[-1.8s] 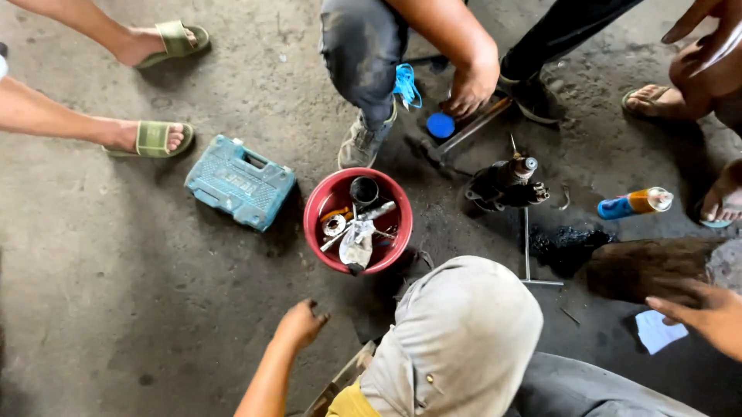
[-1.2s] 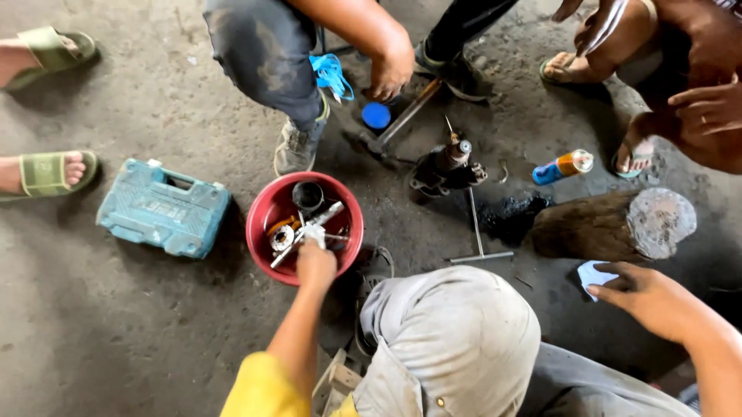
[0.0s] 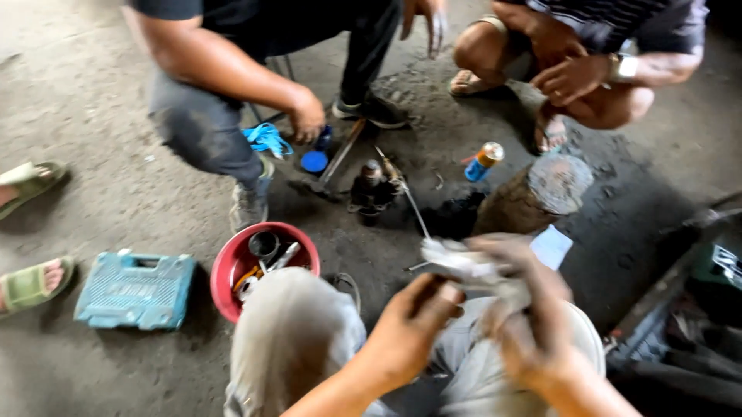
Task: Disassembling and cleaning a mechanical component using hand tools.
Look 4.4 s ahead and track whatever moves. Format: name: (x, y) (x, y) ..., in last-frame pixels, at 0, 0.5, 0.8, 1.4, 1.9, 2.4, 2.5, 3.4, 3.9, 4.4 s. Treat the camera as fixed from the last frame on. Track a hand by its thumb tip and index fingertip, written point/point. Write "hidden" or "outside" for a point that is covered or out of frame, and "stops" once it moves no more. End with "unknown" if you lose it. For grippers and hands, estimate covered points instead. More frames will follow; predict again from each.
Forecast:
greasy white rag: (473, 269) (452, 277) (457, 280) (466, 286) (475, 291) (470, 298) (475, 301) (474, 294) (440, 295) (404, 215)
left hand: (464, 306)/(467, 297) (437, 283)/(474, 287) (546, 305)/(551, 272) (517, 323)/(526, 303) (472, 283)/(480, 311) (488, 374)/(480, 359) (477, 357)/(473, 338) (454, 347)/(458, 334) (461, 354)/(446, 307) (401, 228)/(406, 229)
right hand: (497, 301)/(477, 253) (455, 287)/(461, 263) unknown

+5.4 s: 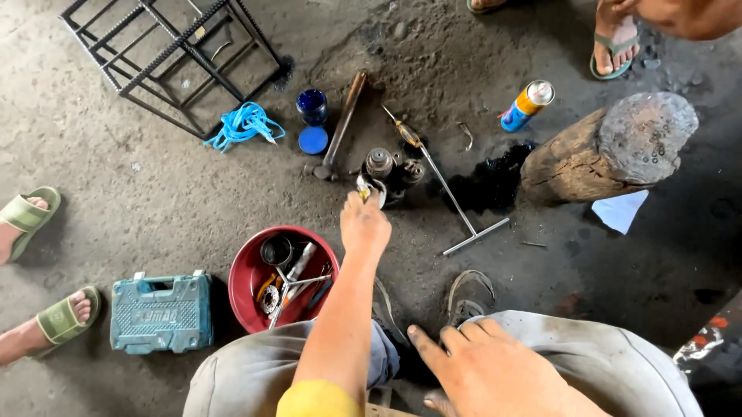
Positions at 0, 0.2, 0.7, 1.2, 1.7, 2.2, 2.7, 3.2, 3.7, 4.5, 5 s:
greasy white rag: (371, 190) (339, 187) (392, 133) (398, 149) (358, 145) (314, 194) (433, 258) (454, 252) (462, 262) (449, 282) (458, 302)
left hand: (376, 211)/(377, 190) (348, 194)/(336, 198) (386, 144)/(380, 142) (389, 159)/(387, 151) (360, 146)/(364, 139) (308, 180)/(300, 198) (399, 325)/(413, 268) (449, 324)/(442, 302) (455, 338)/(451, 318) outside/(464, 255) (442, 346)/(453, 257)
right hand: (430, 399)/(416, 327) (438, 373)/(415, 330) unknown

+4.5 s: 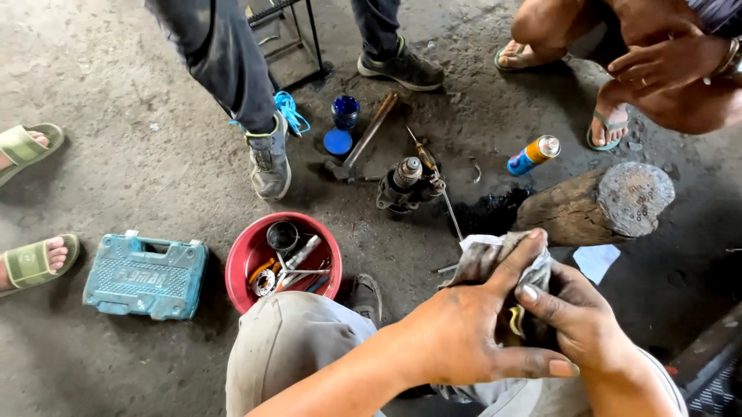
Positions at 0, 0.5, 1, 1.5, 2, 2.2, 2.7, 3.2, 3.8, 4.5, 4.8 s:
greasy white rag: (501, 266) (494, 296) (473, 313) (468, 288) (466, 298) (462, 298) (458, 301) (454, 300) (452, 300) stops
left hand: (552, 376)/(531, 234) (485, 327)/(500, 251) (462, 324)/(456, 263) (454, 331)/(438, 277) (451, 351)/(430, 325) (458, 373)/(435, 346) (454, 370)/(433, 343) (451, 366)/(429, 334) (451, 361)/(429, 330) (450, 358)/(429, 324) (449, 356)/(428, 324)
right hand: (528, 292)/(509, 278) (483, 304)/(474, 295) (463, 319)/(471, 306) (481, 314)/(488, 288) (480, 322)/(482, 298) (469, 321)/(477, 302) (470, 322)/(474, 303) (468, 322)/(473, 301) (468, 322)/(471, 306) stops

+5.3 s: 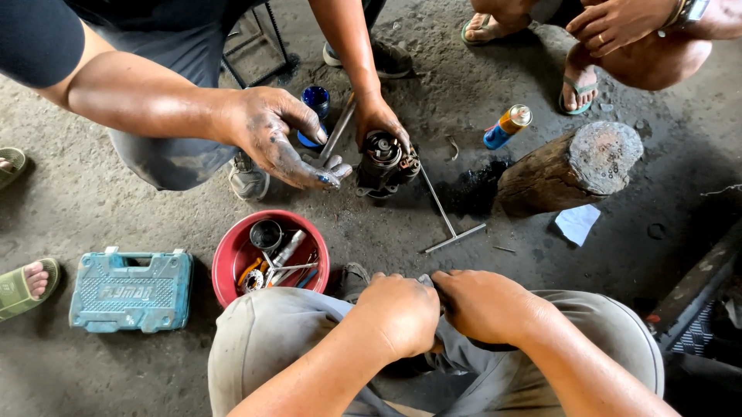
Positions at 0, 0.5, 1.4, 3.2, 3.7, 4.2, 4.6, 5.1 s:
greasy white rag: (428, 287) (429, 288) (446, 261) hidden hidden (390, 353) hidden hidden
left hand: (433, 342)/(411, 314) (432, 342)/(412, 316) (456, 335)/(419, 258) unknown
right hand: (450, 306)/(448, 295) (451, 309)/(447, 297) (453, 277)/(446, 265) (398, 182)/(413, 160) (407, 182)/(417, 154) (406, 173)/(415, 156) (398, 174)/(410, 123) (411, 179)/(425, 146)

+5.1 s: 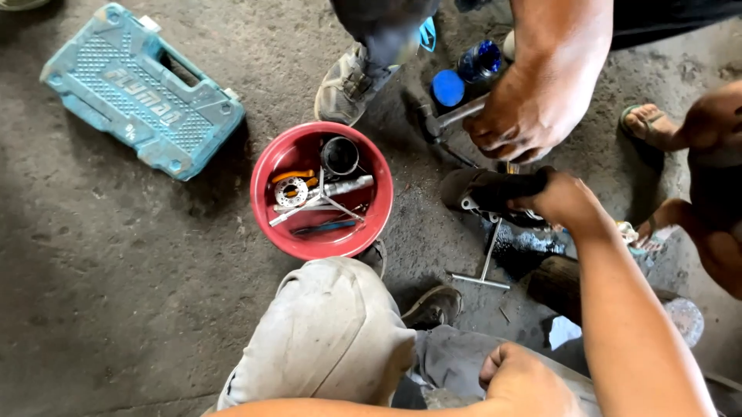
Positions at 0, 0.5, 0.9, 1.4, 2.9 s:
right hand: (511, 208)/(538, 186) (510, 208)/(539, 188) (537, 177)/(558, 172) (676, 390)/(672, 325) outside

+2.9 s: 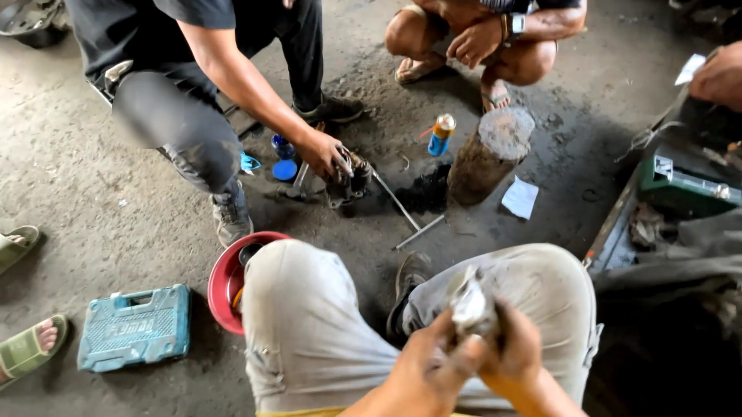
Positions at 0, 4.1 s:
right hand: (476, 331)/(489, 302) (353, 164)/(352, 143)

